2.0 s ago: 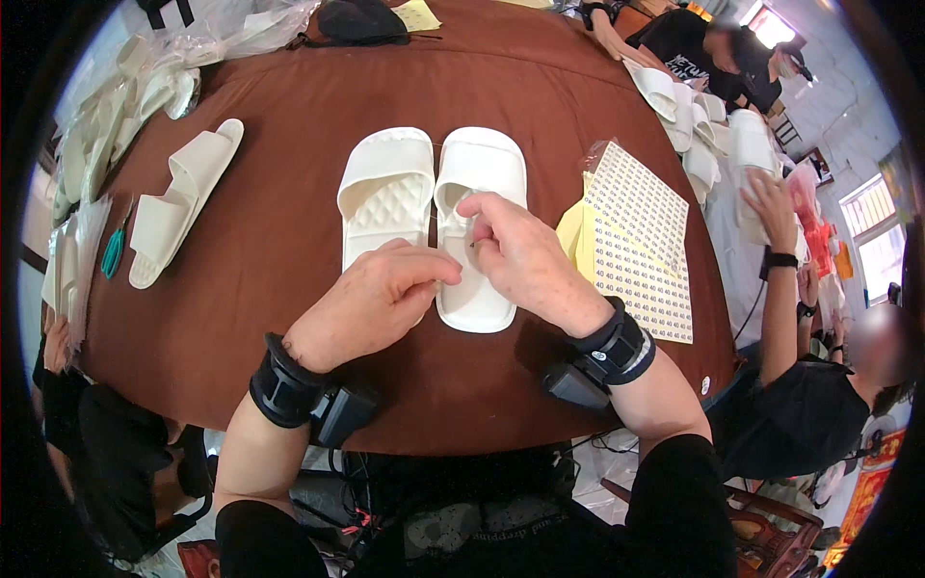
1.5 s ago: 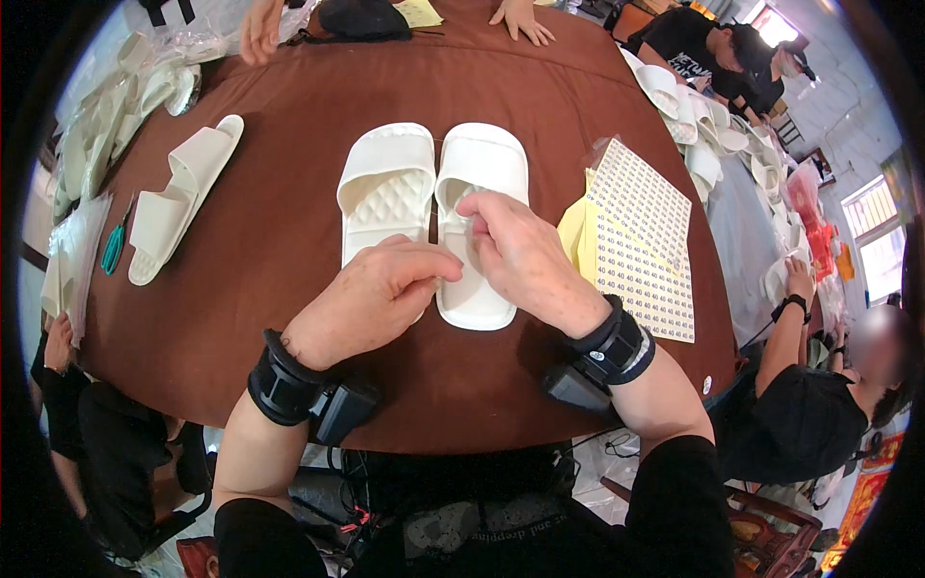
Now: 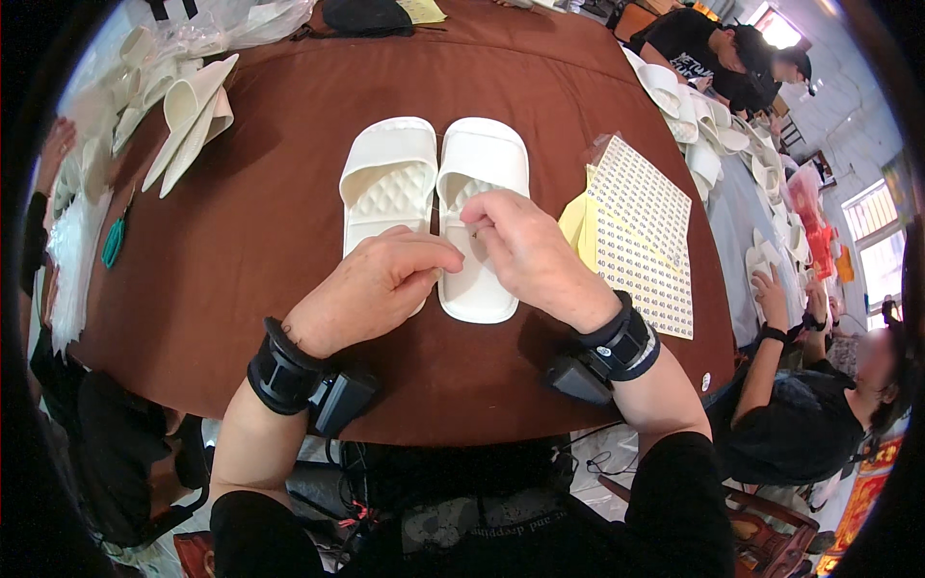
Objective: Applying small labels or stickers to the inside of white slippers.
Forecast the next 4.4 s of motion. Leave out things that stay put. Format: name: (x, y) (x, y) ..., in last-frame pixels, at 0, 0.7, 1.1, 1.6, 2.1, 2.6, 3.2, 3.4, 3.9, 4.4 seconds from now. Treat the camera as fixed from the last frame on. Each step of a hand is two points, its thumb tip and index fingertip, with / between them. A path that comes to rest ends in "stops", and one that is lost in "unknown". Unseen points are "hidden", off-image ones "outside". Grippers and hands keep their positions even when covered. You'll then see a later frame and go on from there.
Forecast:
small size sticker: (473, 236) (476, 234) (477, 237) (476, 235) (496, 248) (500, 249) (503, 250) (503, 248) hidden hidden
left hand: (429, 275)/(454, 264) (427, 277)/(454, 265) (427, 277)/(457, 266) (426, 276)/(456, 265) (424, 276)/(453, 264) (422, 275)/(454, 264) (422, 272)/(450, 263) (421, 275)/(451, 262) (429, 280)/(459, 267) (407, 249)/(428, 240)
right hand: (484, 231)/(476, 214) (483, 229)/(471, 209) (481, 234)/(472, 213) (489, 228)/(477, 211) (501, 234)/(501, 221) (512, 235)/(510, 226) (516, 234)/(519, 226) (512, 234)/(517, 226) (514, 243)/(514, 235) (507, 220)/(511, 213)

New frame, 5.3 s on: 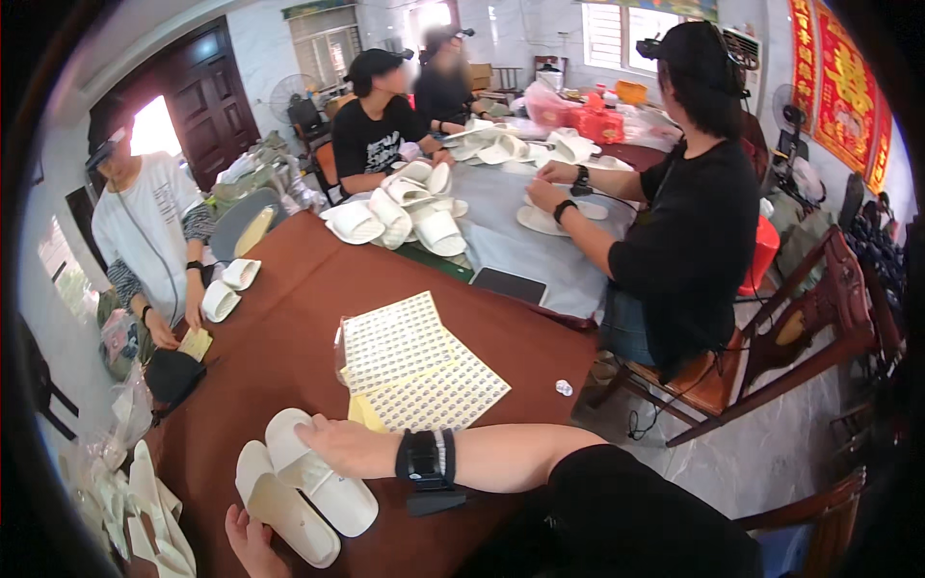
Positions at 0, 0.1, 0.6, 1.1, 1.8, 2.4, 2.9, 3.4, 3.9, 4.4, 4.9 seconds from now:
white slipper: (285, 506) (287, 505) (273, 516) (270, 513) (269, 504) (272, 503) (284, 508) (297, 514) (296, 507) (306, 510) (279, 526)
white slipper: (319, 477) (322, 477) (316, 495) (321, 496) (315, 481) (315, 474) (315, 469) (329, 473) (325, 465) (312, 444) (260, 448)
left hand: (256, 516)/(240, 501) (257, 521)/(246, 506) (258, 516)/(256, 496) (270, 522)/(254, 496) (257, 518)/(236, 488) (250, 521)/(230, 496) (249, 521)/(225, 502) (261, 523)/(236, 501) (269, 511)/(243, 493) (287, 514)/(249, 485) (231, 507)/(231, 496)
right hand: (332, 451)/(310, 433) (329, 452)/(307, 436) (331, 483)/(298, 451) (325, 475)/(298, 452) (321, 457)/(298, 438) (318, 447)/(295, 426) (317, 444)/(295, 423) (326, 447)/(311, 434) (322, 441)/(305, 431) (328, 493)/(297, 477) (293, 497)/(277, 479)

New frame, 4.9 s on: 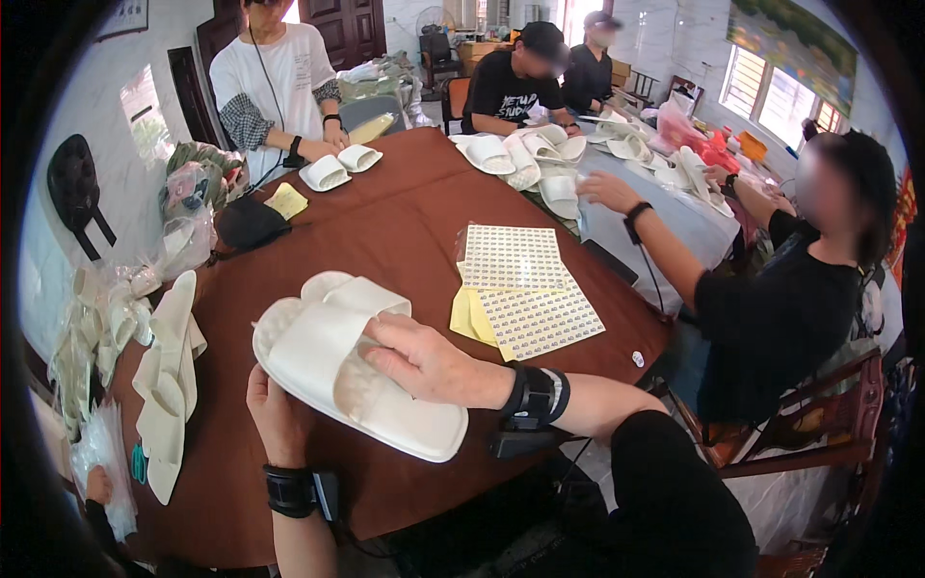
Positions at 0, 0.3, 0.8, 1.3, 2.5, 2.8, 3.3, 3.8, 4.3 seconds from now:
white slipper: (354, 379) (392, 274) (538, 179) hidden hidden hidden hidden hidden hidden
white slipper: (361, 299) (397, 218) hidden hidden hidden hidden hidden hidden hidden
white slipper: (162, 433) (162, 433) (162, 433) (162, 433) (173, 423) (231, 378) (336, 315) (368, 368) (386, 391)
white slipper: hidden hidden hidden hidden (145, 396) (167, 417) (282, 403) stops
nested pair of white slippers: (173, 325) (173, 325) (173, 325) (173, 325) (173, 325) (187, 309) (224, 320) (224, 320) (232, 316)
left hand: (274, 358)/(279, 347) (278, 368)/(278, 356) (286, 365)/(285, 353) (297, 362)/(295, 349) (176, 427)/(171, 420) (225, 376)/(228, 370) (329, 305)/(334, 291) (269, 366)/(264, 354) (223, 335)/(213, 342)
right hand: (376, 357)/(365, 334) (411, 227)/(406, 224) (512, 246)/(505, 228) (535, 316)/(521, 274) (544, 297)/(532, 266) (509, 315)/(489, 277) (389, 328)/(374, 276) (397, 332)/(385, 288) (409, 353)/(374, 315)

